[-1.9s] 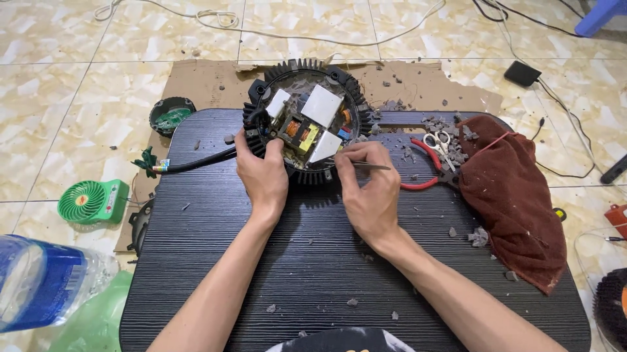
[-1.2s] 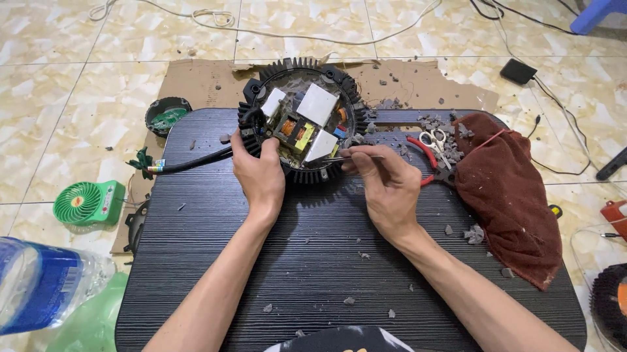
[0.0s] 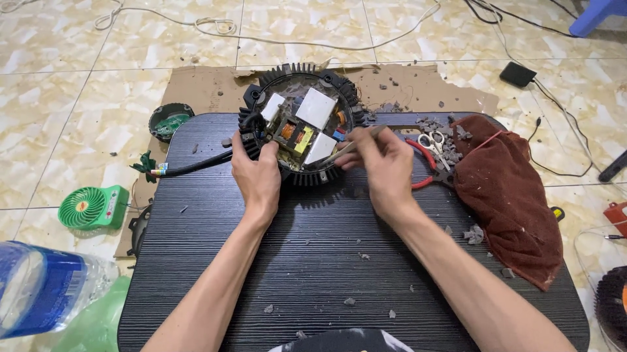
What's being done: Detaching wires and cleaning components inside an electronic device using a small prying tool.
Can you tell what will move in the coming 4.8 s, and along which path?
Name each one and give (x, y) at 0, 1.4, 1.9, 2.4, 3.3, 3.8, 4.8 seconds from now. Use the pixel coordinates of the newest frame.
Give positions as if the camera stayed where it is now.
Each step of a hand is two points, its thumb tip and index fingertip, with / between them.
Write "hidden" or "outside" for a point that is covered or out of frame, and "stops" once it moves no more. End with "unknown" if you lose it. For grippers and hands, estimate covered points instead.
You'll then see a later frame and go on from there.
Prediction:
metal tweezers (prying tool): (350, 148) (347, 155) (349, 150) (359, 161) (351, 167) (352, 161) (349, 152)
right hand: (355, 129)/(350, 139) (343, 147)/(336, 157) (344, 140)/(338, 149) (354, 155)/(347, 159) (339, 164)/(335, 167) (341, 157)/(339, 162) (351, 137)/(345, 143)

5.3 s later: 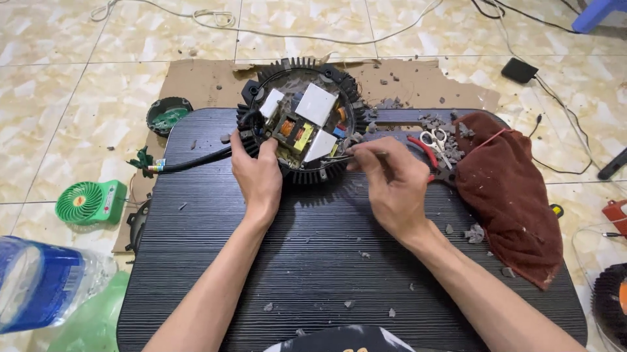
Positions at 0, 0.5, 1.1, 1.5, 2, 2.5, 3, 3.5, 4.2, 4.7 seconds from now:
right hand: (359, 147)/(352, 152) (352, 149)/(347, 158) (346, 161)/(340, 165) (354, 144)/(347, 155) (349, 134)/(344, 148) (354, 148)/(346, 159) (347, 139)/(342, 150) (356, 132)/(349, 145) (345, 145)/(340, 152) (349, 135)/(348, 145)

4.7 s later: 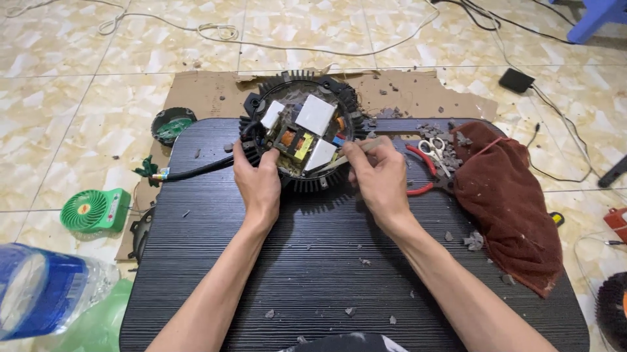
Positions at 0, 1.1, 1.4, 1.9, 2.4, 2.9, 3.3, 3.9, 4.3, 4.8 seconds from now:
metal tweezers (prying tool): (348, 156) (347, 160) (344, 165) (375, 164) (405, 153) (378, 166) (357, 167) (415, 148) (350, 179) (345, 172)
right hand: (349, 143)/(348, 152) (348, 146)/(340, 160) (345, 153)/(337, 164) (378, 153)/(363, 158) (406, 142)/(395, 141) (372, 158)/(364, 156) (357, 160)/(351, 165) (422, 141)/(411, 143) (347, 178)/(339, 176) (337, 169)/(333, 170)

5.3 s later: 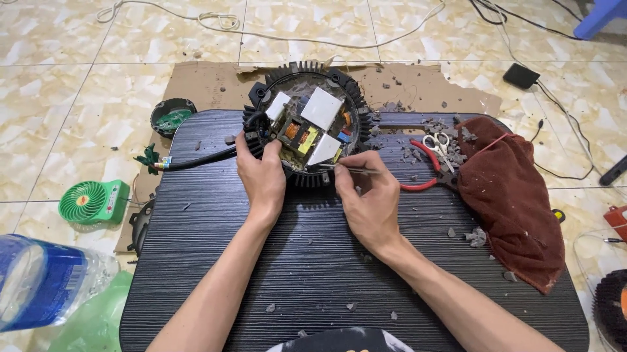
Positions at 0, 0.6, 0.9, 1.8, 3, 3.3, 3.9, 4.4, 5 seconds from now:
metal tweezers (prying tool): (351, 169) (340, 158) (340, 159) (348, 159) (352, 155) (354, 153) (359, 158) (391, 139) (377, 144)
right hand: (337, 169)/(338, 165) (329, 161)/(328, 158) (331, 163)/(330, 154) (344, 153)/(339, 149) (353, 143)/(352, 141) (356, 140)/(356, 138) (344, 162)/(345, 157) (335, 170)/(345, 165) (327, 165)/(332, 162)

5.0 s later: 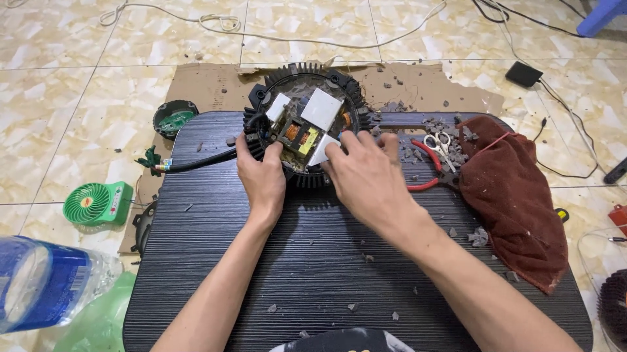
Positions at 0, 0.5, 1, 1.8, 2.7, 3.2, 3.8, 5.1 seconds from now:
metal tweezers (prying tool): (377, 144) (387, 139) (386, 139) (384, 149) (378, 154) (406, 146) (414, 120) (348, 172)
right hand: (327, 165)/(333, 162) (329, 161)/(342, 162) (330, 162)/(343, 163) (321, 163)/(338, 159) (346, 144)/(360, 154) (394, 136)/(406, 142) (428, 110)/(438, 102) (346, 170)/(344, 170)

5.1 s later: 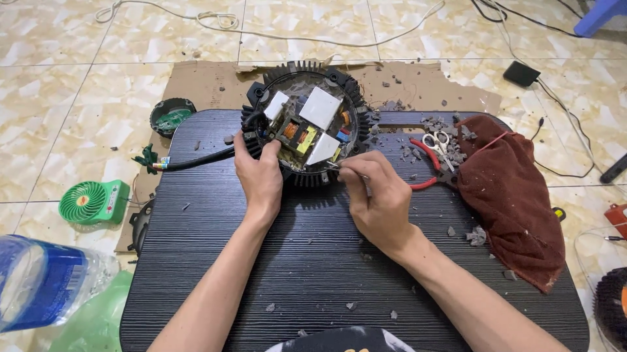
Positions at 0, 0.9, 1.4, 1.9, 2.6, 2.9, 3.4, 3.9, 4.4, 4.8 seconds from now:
metal tweezers (prying tool): (347, 171) (348, 167) (351, 162) (359, 157) (351, 166) (344, 174) (344, 158) (355, 158) (357, 168) (349, 165)
right hand: (344, 169)/(342, 169) (346, 161)/(341, 170) (350, 152)/(343, 166) (359, 141)/(347, 158) (344, 160)/(339, 163) (334, 169)/(332, 170) (336, 150)/(333, 162) (349, 148)/(340, 162) (349, 161)/(344, 171) (342, 158)/(338, 170)

